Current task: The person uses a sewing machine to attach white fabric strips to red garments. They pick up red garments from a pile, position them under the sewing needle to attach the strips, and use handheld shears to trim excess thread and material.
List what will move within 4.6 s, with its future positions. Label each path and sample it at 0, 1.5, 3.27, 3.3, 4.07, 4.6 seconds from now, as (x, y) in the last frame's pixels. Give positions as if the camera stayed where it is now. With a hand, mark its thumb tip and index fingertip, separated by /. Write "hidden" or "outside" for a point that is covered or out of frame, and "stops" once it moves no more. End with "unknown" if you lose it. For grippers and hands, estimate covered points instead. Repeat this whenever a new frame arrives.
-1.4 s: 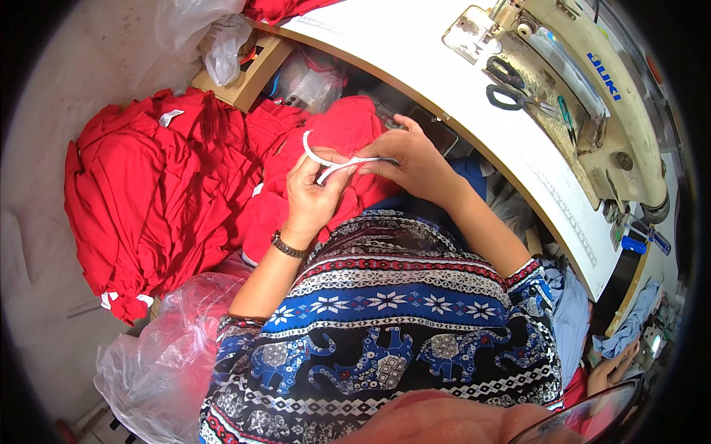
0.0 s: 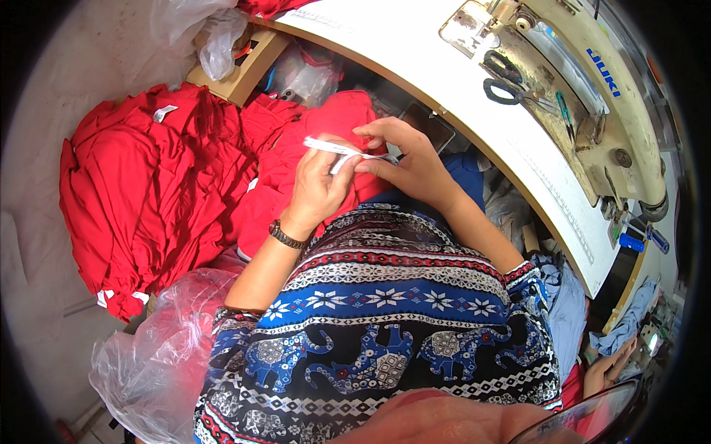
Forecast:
white fabric strip: (342, 151) (367, 143) (357, 148) (356, 148) (374, 175) (434, 127)
black-handled shears: (514, 89) (514, 89) (318, 187) (319, 186) (420, 98) (504, 84)
red garment: (311, 164) (311, 164) (311, 164) (311, 164) (332, 183) (366, 180)
left hand: (355, 159)/(356, 153) (357, 108)/(341, 89) (300, 216)/(299, 196) (301, 215)/(299, 195) (395, 117)/(393, 94) (405, 152)/(399, 127)
right hand: (362, 159)/(360, 145) (366, 152)/(358, 151) (366, 159)/(359, 162) (364, 160)/(358, 164) (359, 196)/(354, 175) (416, 147)/(405, 142)

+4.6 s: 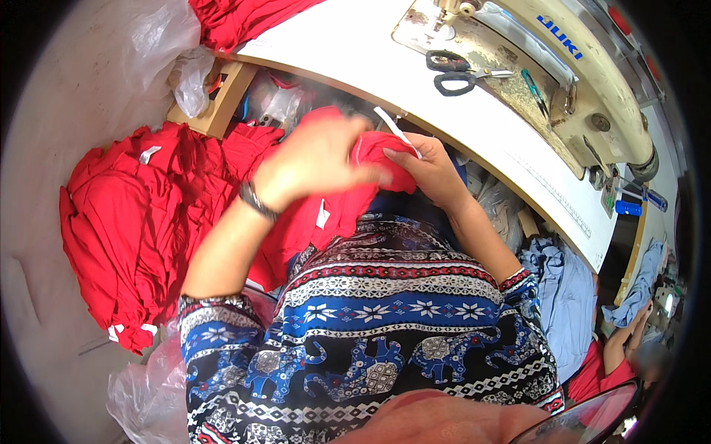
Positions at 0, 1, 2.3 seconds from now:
white fabric strip: (397, 131) (327, 304) (305, 211)
red garment: (331, 194) (287, 227) (312, 226)
left hand: (375, 160)/(368, 137) (228, 320)/(226, 297) (184, 124)/(164, 119)
right hand: (385, 154)/(375, 150) (466, 178)/(429, 156) (481, 162)/(483, 150)

